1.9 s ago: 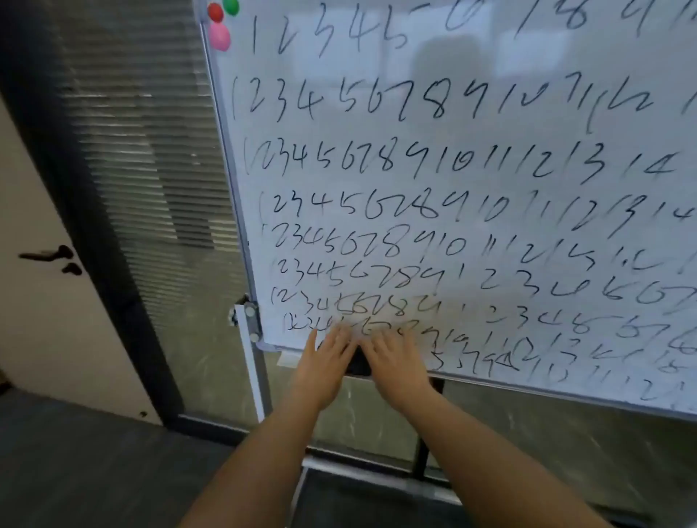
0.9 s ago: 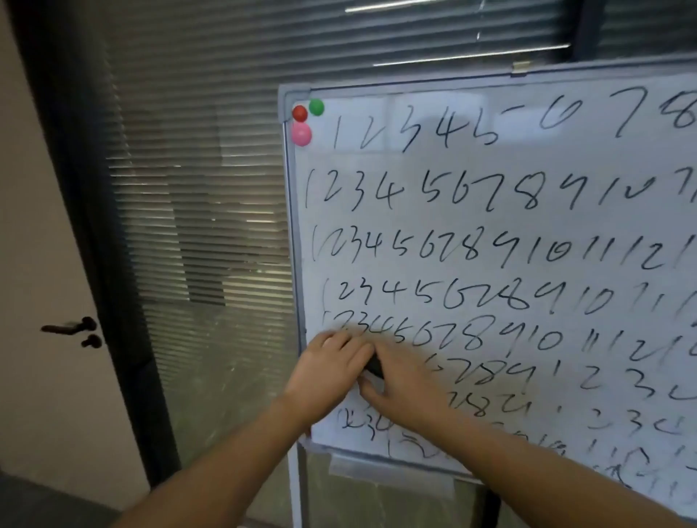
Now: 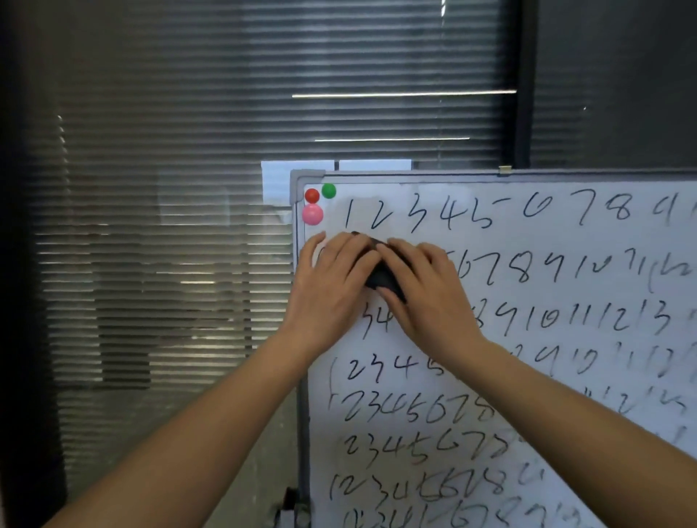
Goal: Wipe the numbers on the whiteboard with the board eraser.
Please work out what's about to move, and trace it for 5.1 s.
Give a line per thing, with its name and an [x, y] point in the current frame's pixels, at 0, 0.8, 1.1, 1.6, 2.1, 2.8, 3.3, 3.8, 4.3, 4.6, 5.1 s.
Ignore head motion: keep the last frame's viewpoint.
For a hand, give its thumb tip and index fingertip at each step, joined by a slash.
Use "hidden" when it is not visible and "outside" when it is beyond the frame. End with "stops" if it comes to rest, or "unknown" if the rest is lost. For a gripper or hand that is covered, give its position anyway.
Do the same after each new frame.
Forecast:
black board eraser: [380, 268] [369, 232] [379, 209] [379, 226] [390, 236] [410, 238] [436, 232] [447, 231] [438, 210] [482, 205] [492, 208]
left hand: [355, 282]/[365, 251] [332, 223]/[335, 176] [329, 225]/[334, 179] [339, 210]/[346, 167] [356, 198]/[361, 157] [365, 190]/[377, 152] [397, 188]/[399, 153] [393, 190]/[395, 162] [391, 189]/[392, 162] [395, 187]/[398, 160] [423, 175]/[418, 159]
right hand: [383, 285]/[389, 245] [398, 250]/[369, 228] [408, 229]/[382, 203] [408, 249]/[383, 221] [417, 256]/[394, 231] [441, 252]/[416, 229] [469, 242]/[439, 224] [476, 243]/[451, 222] [458, 231]/[439, 207] [507, 220]/[485, 196] [507, 230]/[494, 201]

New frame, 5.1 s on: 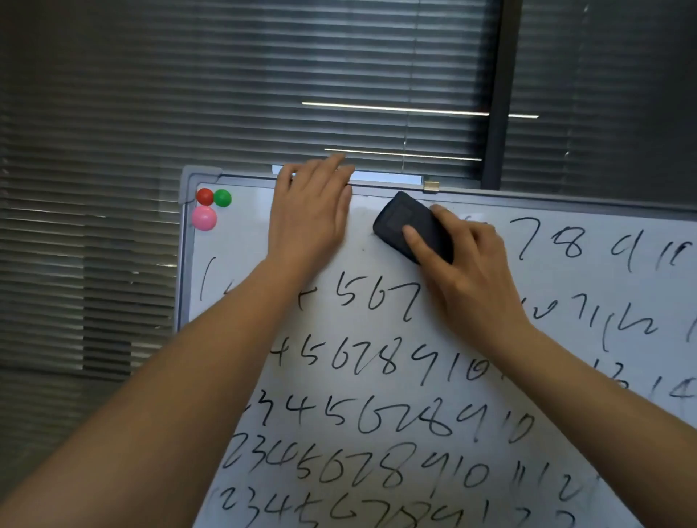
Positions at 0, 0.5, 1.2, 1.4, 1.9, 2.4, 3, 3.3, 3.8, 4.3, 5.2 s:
black board eraser: [414, 230] [380, 231] [437, 255] [477, 240] [506, 245] [552, 242] [534, 245] [513, 241] [604, 260] [659, 266] [647, 290]
left hand: [341, 184]/[343, 166] [334, 186]/[345, 170] [360, 201]/[339, 181] [358, 201]/[336, 181] [442, 205]/[429, 159] [446, 207]/[427, 163] [433, 211]/[416, 173] [433, 210]/[417, 170] [528, 211]/[530, 162] [572, 203]/[549, 164] [606, 213]/[588, 182]
right hand: [437, 258]/[419, 222] [405, 262]/[385, 225] [465, 287]/[446, 249] [492, 275]/[485, 234] [511, 274]/[511, 236] [556, 269]/[559, 233] [525, 268]/[535, 231] [506, 268]/[512, 228] [582, 281]/[603, 238] [648, 293]/[660, 251] [661, 327]/[659, 281]

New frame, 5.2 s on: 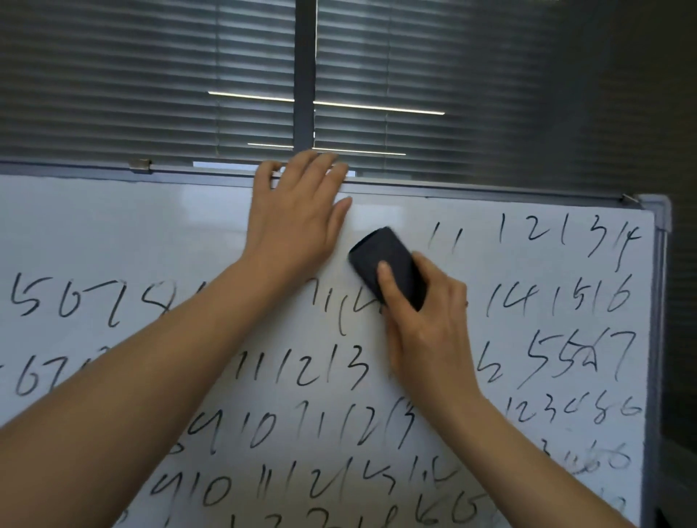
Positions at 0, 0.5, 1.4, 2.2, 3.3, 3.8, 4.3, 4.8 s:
black board eraser: [389, 270] [479, 242] [466, 280] [516, 259] [593, 253] [563, 253] [650, 253] [670, 253]
left hand: [342, 191]/[335, 159] [351, 186]/[349, 164] [419, 191]/[400, 165] [443, 191]/[415, 184] [509, 202]/[485, 185] [501, 200]/[479, 179] stops
right hand: [406, 306]/[392, 259] [480, 270]/[482, 225] [494, 312]/[472, 269] [533, 291]/[521, 249] [588, 279]/[594, 240] [569, 286]/[569, 244] [635, 279]/[646, 239] [654, 277]/[669, 237]

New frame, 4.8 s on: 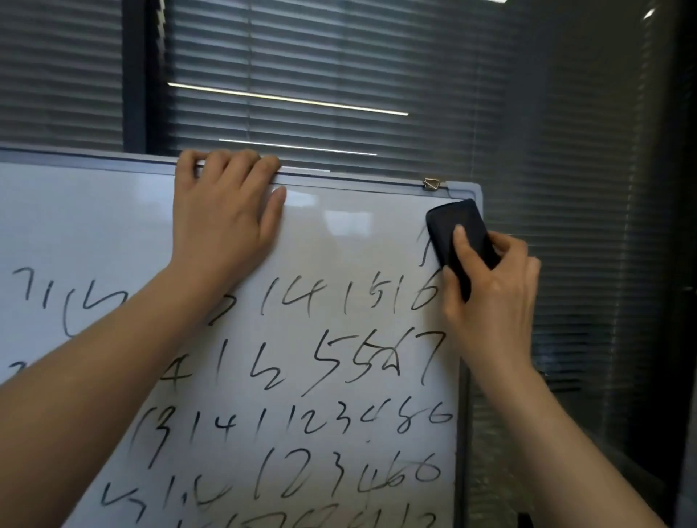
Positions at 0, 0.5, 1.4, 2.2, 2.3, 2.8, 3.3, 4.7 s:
black board eraser: [462, 244] [457, 259] [410, 314] outside outside outside outside outside
left hand: [272, 182]/[263, 159] [277, 184]/[263, 163] [222, 184]/[240, 146] outside outside outside outside outside
right hand: [450, 271]/[459, 227] [449, 286]/[454, 243] [396, 332]/[412, 289] outside outside outside outside outside

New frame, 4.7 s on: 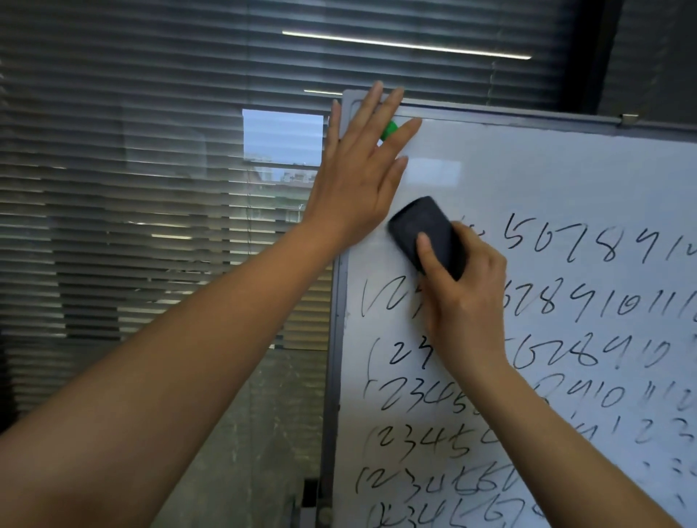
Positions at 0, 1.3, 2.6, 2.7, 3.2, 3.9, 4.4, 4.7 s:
black board eraser: [428, 241] [504, 254] [517, 259] [491, 263] [582, 248] [618, 244] [644, 247] [605, 272]
left hand: [398, 150]/[408, 114] [443, 166]/[449, 118] [472, 146]/[492, 96] [476, 143]/[488, 96] [479, 141]/[477, 96] [551, 122]/[547, 98] [551, 121]/[545, 99] [562, 120]/[549, 101]
right hand: [440, 270]/[433, 227] [516, 289]/[513, 246] [528, 296]/[528, 250] [512, 298]/[498, 255] [585, 284]/[583, 242] [604, 272]/[608, 239] [639, 284]/[654, 234] [623, 310]/[618, 262]

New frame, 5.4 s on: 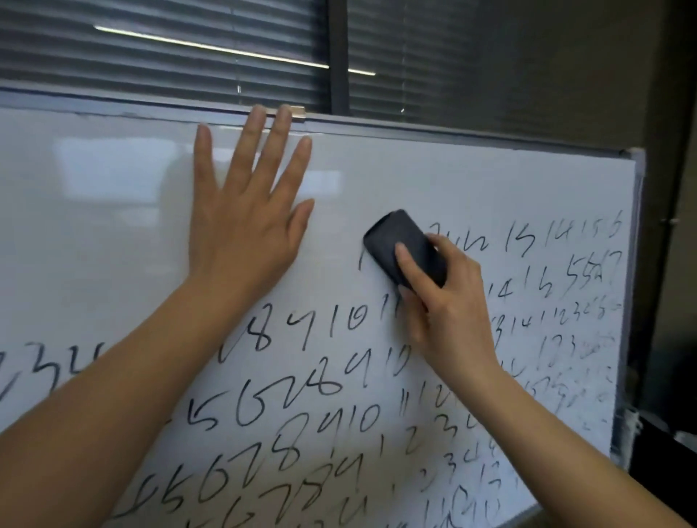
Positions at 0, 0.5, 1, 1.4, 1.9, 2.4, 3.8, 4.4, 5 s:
black board eraser: [404, 253] [404, 272] [409, 285] [434, 268] [469, 256] [490, 256] [542, 213] [556, 218] [523, 250]
left hand: [308, 194]/[297, 126] [314, 201]/[302, 135] [410, 166]/[412, 104] [400, 168]/[397, 109] [421, 177]/[415, 122] [449, 191]/[443, 140] [470, 208]/[472, 175] [460, 212]/[462, 179] [512, 196]/[514, 163]
right hand: [415, 283]/[408, 240] [422, 301]/[409, 262] [435, 310]/[413, 273] [446, 295]/[438, 256] [475, 285]/[471, 249] [497, 285]/[493, 248] [548, 235]/[546, 207] [555, 238]/[557, 210] [532, 266]/[529, 243]

